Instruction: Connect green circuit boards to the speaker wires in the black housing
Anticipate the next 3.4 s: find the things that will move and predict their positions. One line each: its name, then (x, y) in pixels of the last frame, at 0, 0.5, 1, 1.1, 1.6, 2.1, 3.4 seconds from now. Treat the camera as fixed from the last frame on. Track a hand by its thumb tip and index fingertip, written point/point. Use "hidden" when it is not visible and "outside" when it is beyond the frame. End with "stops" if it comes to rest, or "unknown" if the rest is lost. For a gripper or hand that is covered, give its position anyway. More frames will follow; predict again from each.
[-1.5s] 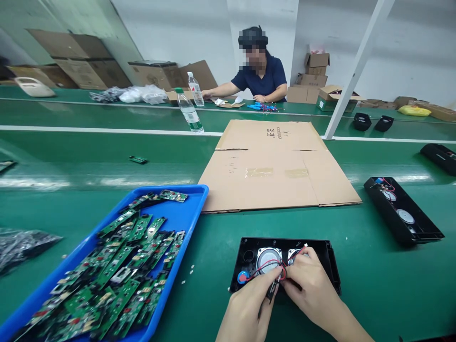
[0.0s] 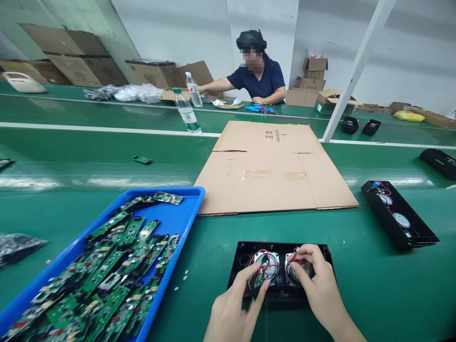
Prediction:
green circuit board: (256, 279) (261, 281) (266, 285) stops
red and black speaker wires: (292, 260) (281, 269) stops
left hand: (263, 281)/(262, 267) (269, 281)/(265, 267) (274, 285)/(274, 272) (273, 285)/(274, 273) (272, 286)/(277, 274) (271, 285)/(276, 273) (275, 283)/(276, 275)
right hand: (294, 259)/(291, 257) (288, 272)/(279, 278) (287, 272)/(280, 276) (287, 273)/(280, 277) (289, 274)/(286, 280) (289, 274)/(286, 283) (289, 272)/(284, 278)

